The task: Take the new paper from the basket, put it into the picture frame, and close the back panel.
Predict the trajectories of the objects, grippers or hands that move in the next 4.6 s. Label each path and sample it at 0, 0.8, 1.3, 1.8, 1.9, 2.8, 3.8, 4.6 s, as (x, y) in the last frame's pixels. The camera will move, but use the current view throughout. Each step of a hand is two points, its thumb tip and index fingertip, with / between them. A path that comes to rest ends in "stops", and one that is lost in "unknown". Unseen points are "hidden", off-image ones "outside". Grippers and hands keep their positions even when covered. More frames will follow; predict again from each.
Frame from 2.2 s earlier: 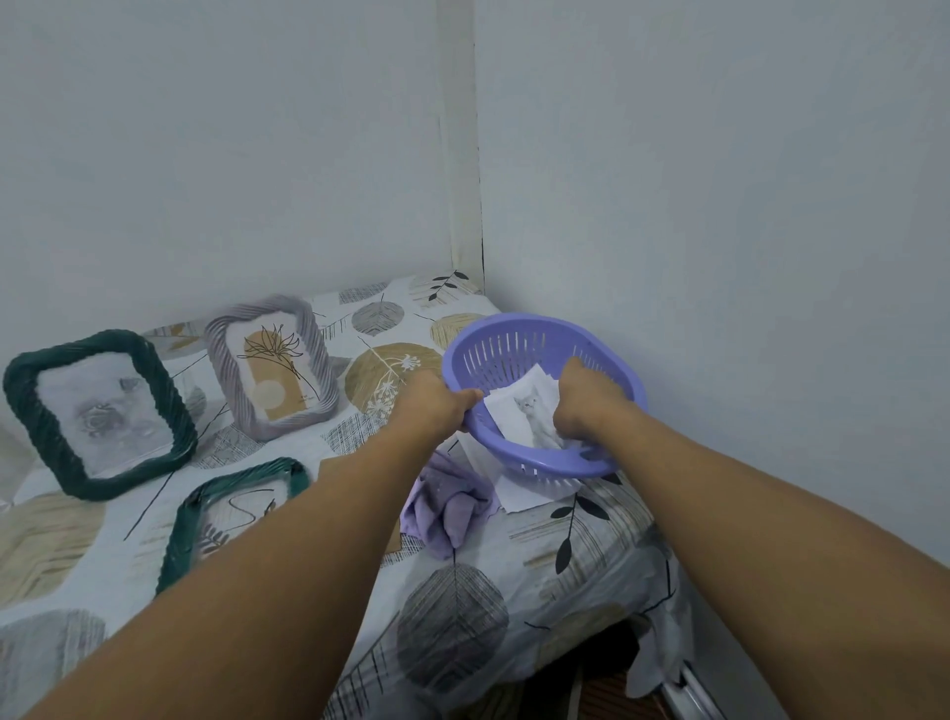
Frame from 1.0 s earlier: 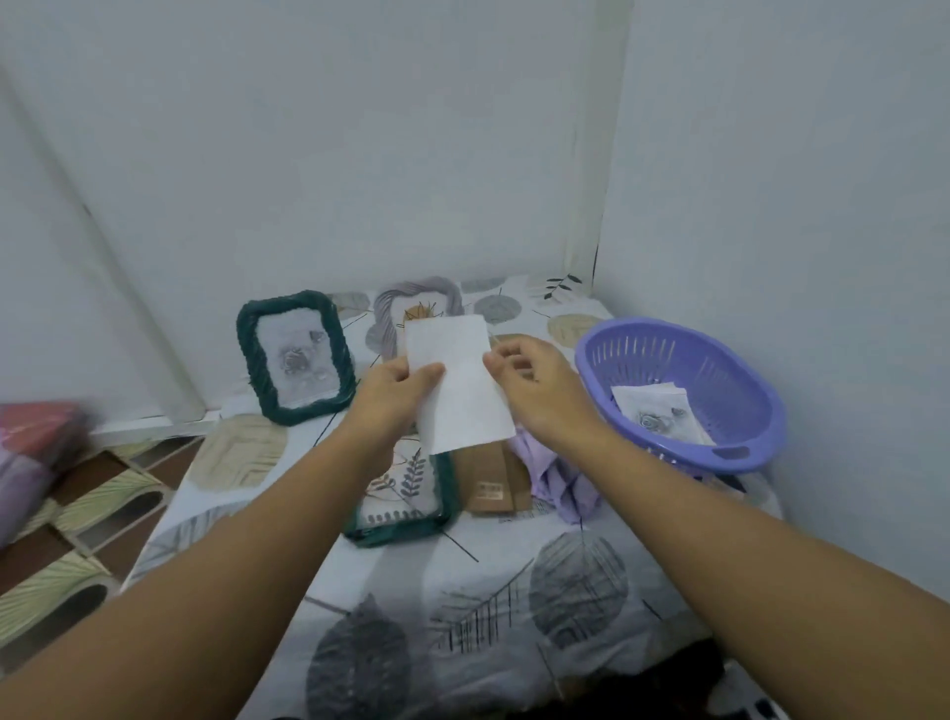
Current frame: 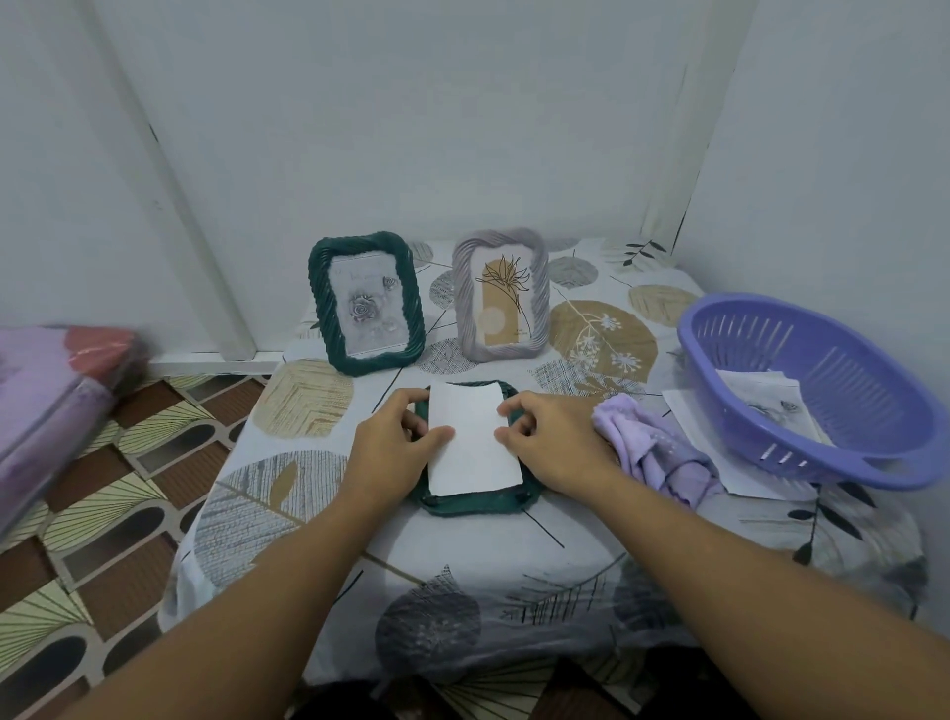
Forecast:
white paper print: (472, 438) (476, 444) (476, 443) (478, 444) (478, 444) (503, 471) (503, 471) hidden
brown cardboard back panel: (564, 405) (564, 405) (564, 405) (564, 405) (564, 405) (568, 441) (546, 392) (477, 433)
left hand: (449, 426)/(432, 397) (462, 434)/(445, 422) (463, 433)/(443, 415) (466, 434)/(447, 417) (465, 434)/(447, 418) (544, 409)/(537, 411) (490, 381)/(514, 388) (450, 425)/(438, 429)
right hand: (500, 429)/(500, 414) (495, 440)/(498, 416) (493, 438)/(497, 413) (495, 434)/(495, 412) (495, 435)/(495, 413) (557, 428)/(604, 396) (526, 397)/(587, 352) (487, 425)/(500, 393)

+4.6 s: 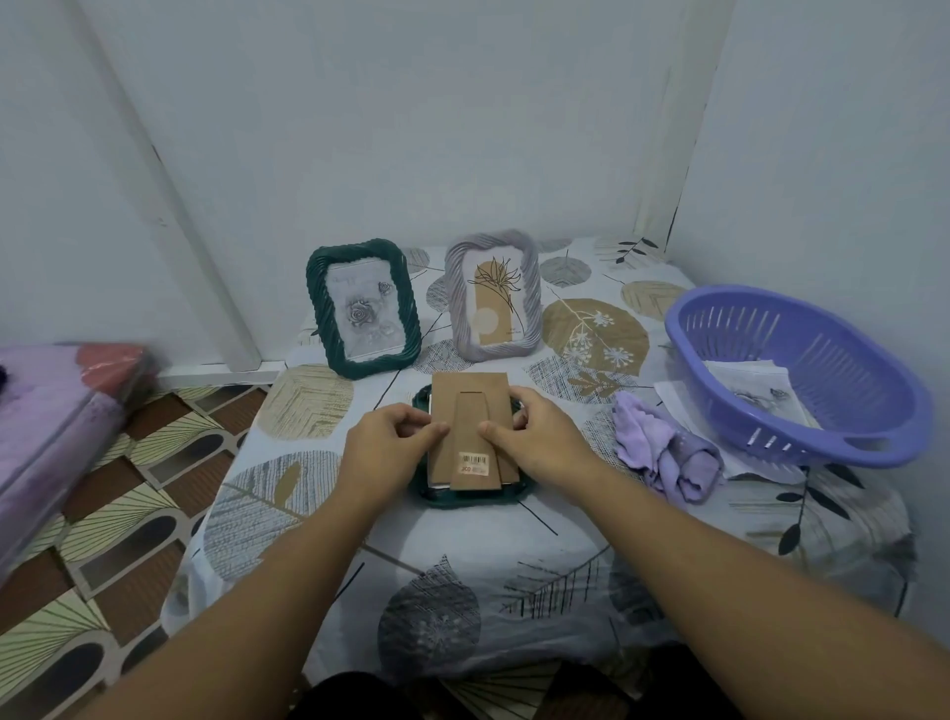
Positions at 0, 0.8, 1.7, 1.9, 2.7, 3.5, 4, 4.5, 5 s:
left hand: (446, 423)/(434, 426) (441, 431)/(426, 423) (443, 436)/(426, 425) (444, 437)/(427, 432) (437, 401)/(415, 402) (440, 402)/(416, 397) (440, 404)/(418, 397) stops
right hand: (482, 421)/(494, 390) (473, 437)/(500, 400) (475, 448)/(499, 402) (475, 449)/(499, 406) (479, 456)/(507, 399) (458, 450)/(490, 399) stops

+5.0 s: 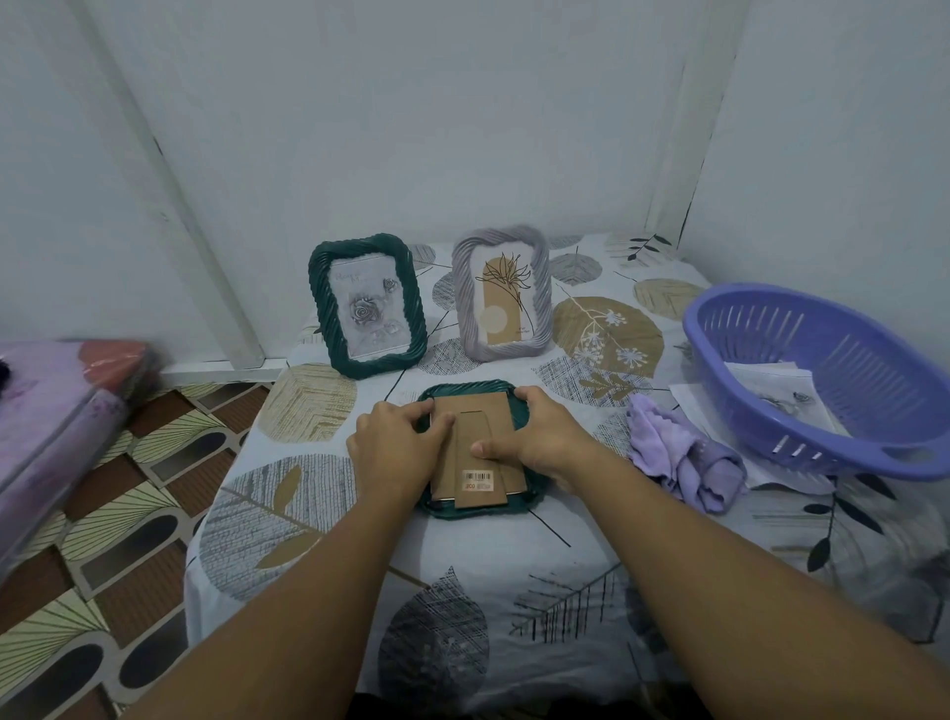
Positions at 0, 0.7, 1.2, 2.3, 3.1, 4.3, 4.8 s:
left hand: (448, 405)/(430, 397) (448, 406)/(429, 400) (448, 404)/(433, 401) (425, 477)/(455, 475) (446, 498)/(446, 488) (435, 490)/(433, 498) (441, 470)/(439, 475)
right hand: (464, 451)/(510, 391) (461, 451)/(500, 395) (466, 450)/(502, 392) (512, 487)/(508, 471) (482, 486)/(503, 473) (484, 490)/(515, 479) (482, 492)/(513, 479)

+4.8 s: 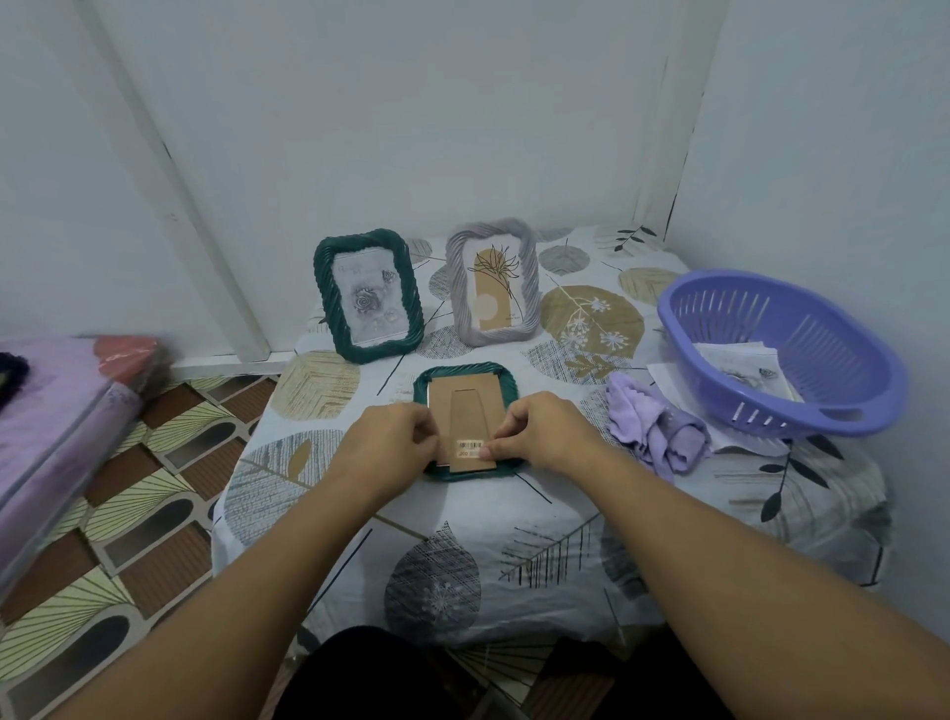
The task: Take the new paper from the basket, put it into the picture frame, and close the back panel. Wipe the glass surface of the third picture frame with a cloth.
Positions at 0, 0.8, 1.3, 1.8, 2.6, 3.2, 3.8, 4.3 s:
green picture frame: (468, 422) (468, 422) (468, 422) (468, 422) (470, 420) (478, 400) (529, 384) (510, 412)
brown cardboard back panel: (468, 420) (470, 418) (470, 418) (470, 418) (470, 418) (478, 398) hidden hidden
left hand: (437, 439)/(435, 444) (478, 450)/(478, 441) (478, 448)/(478, 439) (478, 449)/(477, 442) (412, 414)/(401, 425) (435, 386)/(440, 384) (522, 386)/(528, 372) (457, 399)/(466, 413)
right hand: (474, 458)/(502, 447) (511, 448)/(503, 445) (512, 447)/(520, 445) (514, 453)/(519, 451) (515, 407)/(514, 399) (490, 362)/(490, 388) (513, 334)/(518, 340) (554, 387)/(549, 385)

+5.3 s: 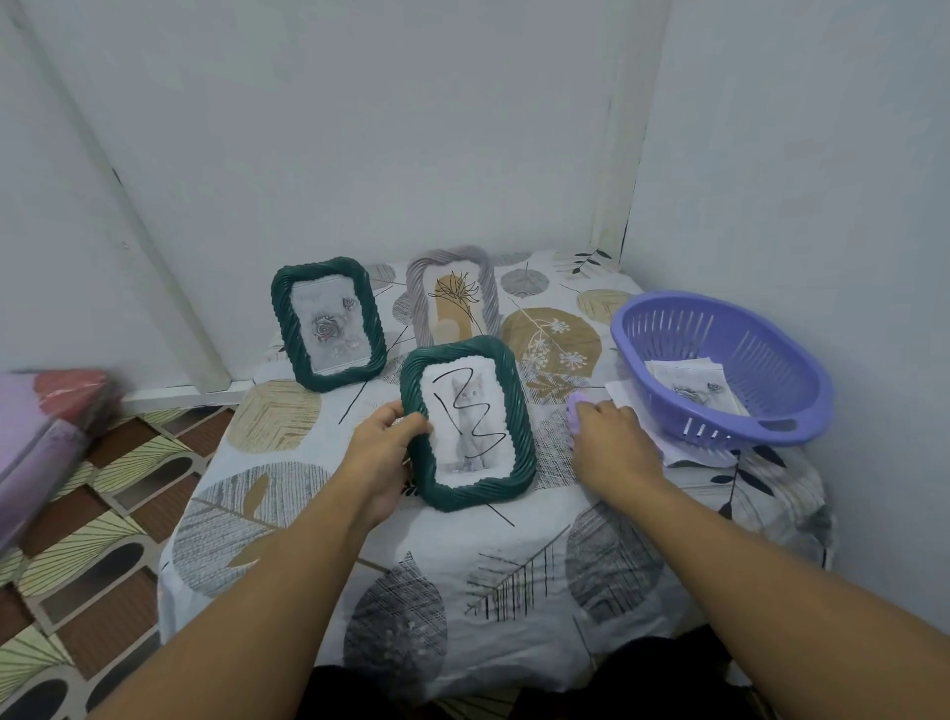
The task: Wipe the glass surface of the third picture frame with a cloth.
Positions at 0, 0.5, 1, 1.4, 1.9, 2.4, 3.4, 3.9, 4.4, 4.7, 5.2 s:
white paper print: (468, 422) (464, 428) (461, 430) (450, 440) (445, 427) (448, 445) (456, 439) (452, 435) (450, 431) (454, 437) (453, 430)
lilac cloth: (582, 411) (564, 411) (486, 386) (447, 410) (453, 432) (445, 424) (454, 415) (442, 407) (441, 399) (447, 406) (445, 394)
left hand: (430, 429)/(431, 416) (433, 432)/(430, 418) (431, 430)/(431, 416) (429, 432)/(433, 411) (429, 430)/(434, 411) (429, 431)/(434, 411) (432, 420)/(438, 400) stops
right hand: (587, 439)/(583, 420) (580, 421)/(573, 412) (491, 400)/(480, 384) (470, 435)/(454, 421) (476, 450)/(463, 439) (474, 434)/(458, 429) (473, 427)/(462, 421) (466, 417)/(453, 410) (463, 409)/(452, 401) (465, 421)/(456, 411) (466, 408)/(455, 397)

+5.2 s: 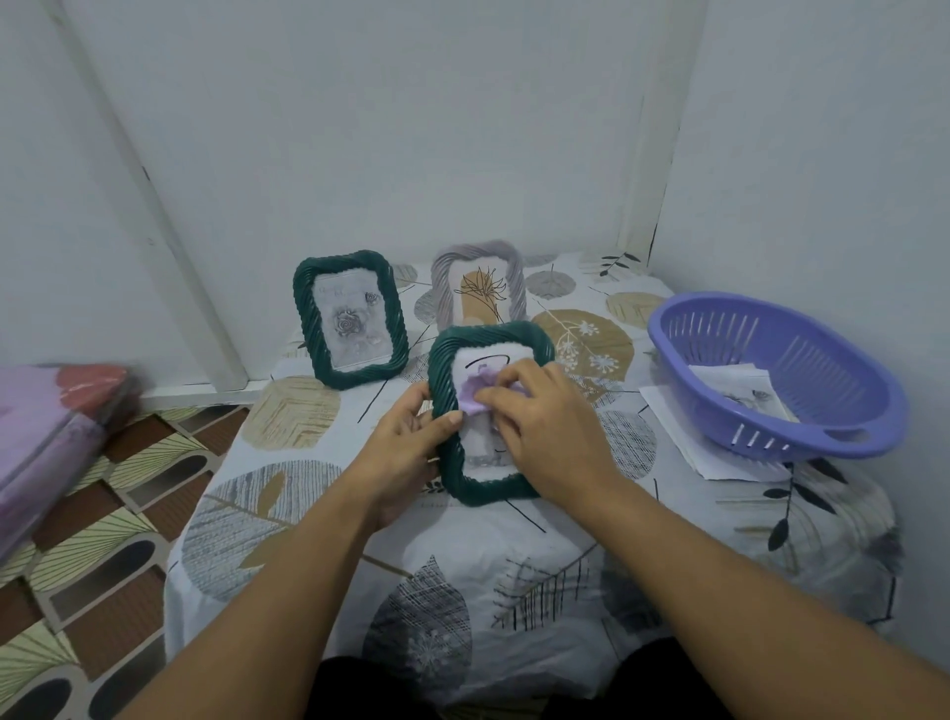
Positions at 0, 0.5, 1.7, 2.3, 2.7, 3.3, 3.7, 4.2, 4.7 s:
lilac cloth: (478, 389) (469, 378) (468, 373) (472, 387) (468, 372) (476, 360) (464, 366) (492, 352) (483, 359)
right hand: (497, 408)/(484, 396) (489, 404)/(476, 389) (484, 399)/(474, 384) (485, 409)/(476, 394) (478, 398)/(470, 382) (482, 381)/(474, 370) (472, 389)/(463, 380) (498, 374)/(489, 359) (494, 383)/(486, 369)

